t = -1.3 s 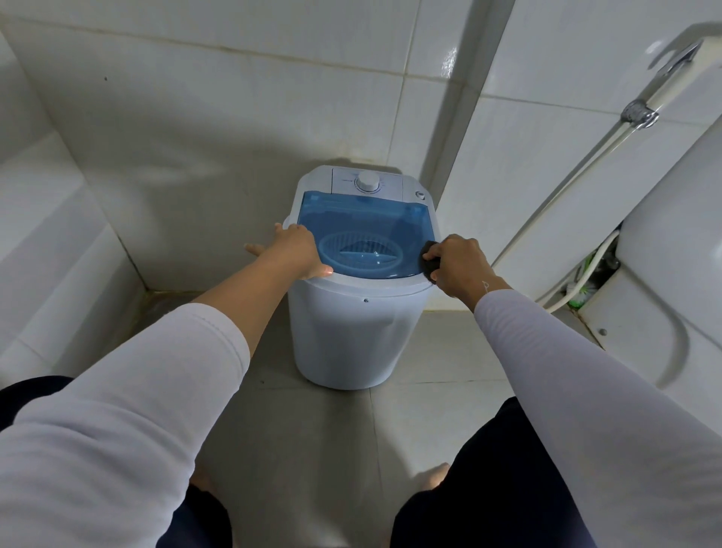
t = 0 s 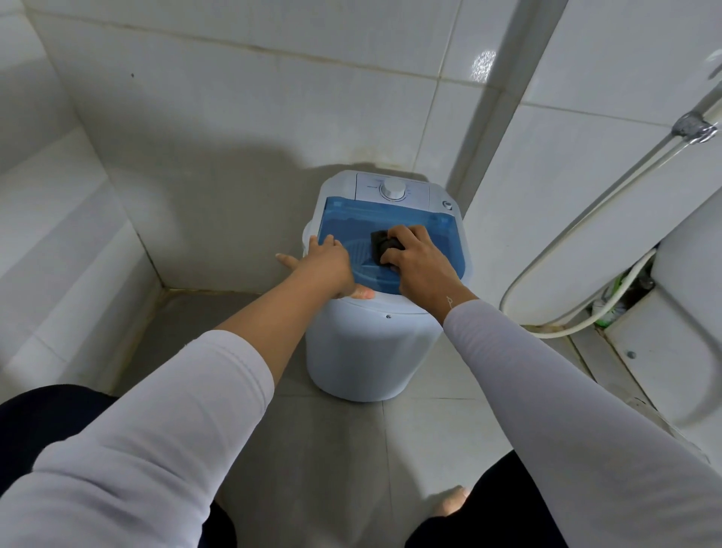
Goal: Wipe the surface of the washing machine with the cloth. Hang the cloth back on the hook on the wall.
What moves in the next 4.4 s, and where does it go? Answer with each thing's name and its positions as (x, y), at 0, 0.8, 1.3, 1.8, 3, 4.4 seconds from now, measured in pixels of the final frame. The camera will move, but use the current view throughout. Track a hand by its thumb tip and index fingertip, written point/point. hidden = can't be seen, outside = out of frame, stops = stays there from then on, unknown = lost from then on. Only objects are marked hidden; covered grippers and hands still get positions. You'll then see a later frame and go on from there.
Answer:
dark grey cloth: (386, 247) (427, 251) (395, 259) (412, 274) (367, 279) (234, 136)
left hand: (377, 294)/(339, 250) (374, 295)/(335, 243) (374, 295)/(330, 241) (374, 294)/(334, 241) (338, 265)/(343, 253) (196, 96)/(196, 91)
right hand: (390, 272)/(381, 253) (433, 257)/(425, 246) (395, 259)/(382, 244) (416, 279)/(402, 268) (368, 259)/(368, 235) (220, 68)/(230, 91)

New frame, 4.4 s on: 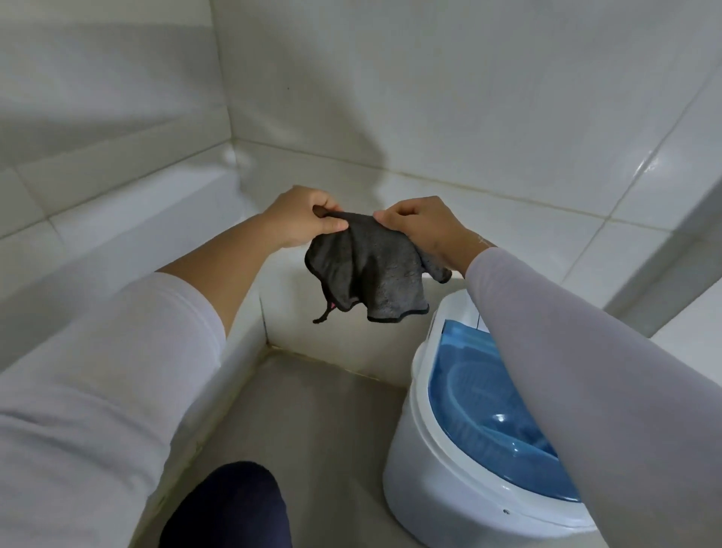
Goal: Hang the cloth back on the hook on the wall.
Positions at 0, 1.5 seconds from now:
dark grey cloth: (370, 266) outside
left hand: (345, 226)/(344, 218) outside
right hand: (373, 211)/(377, 229) outside

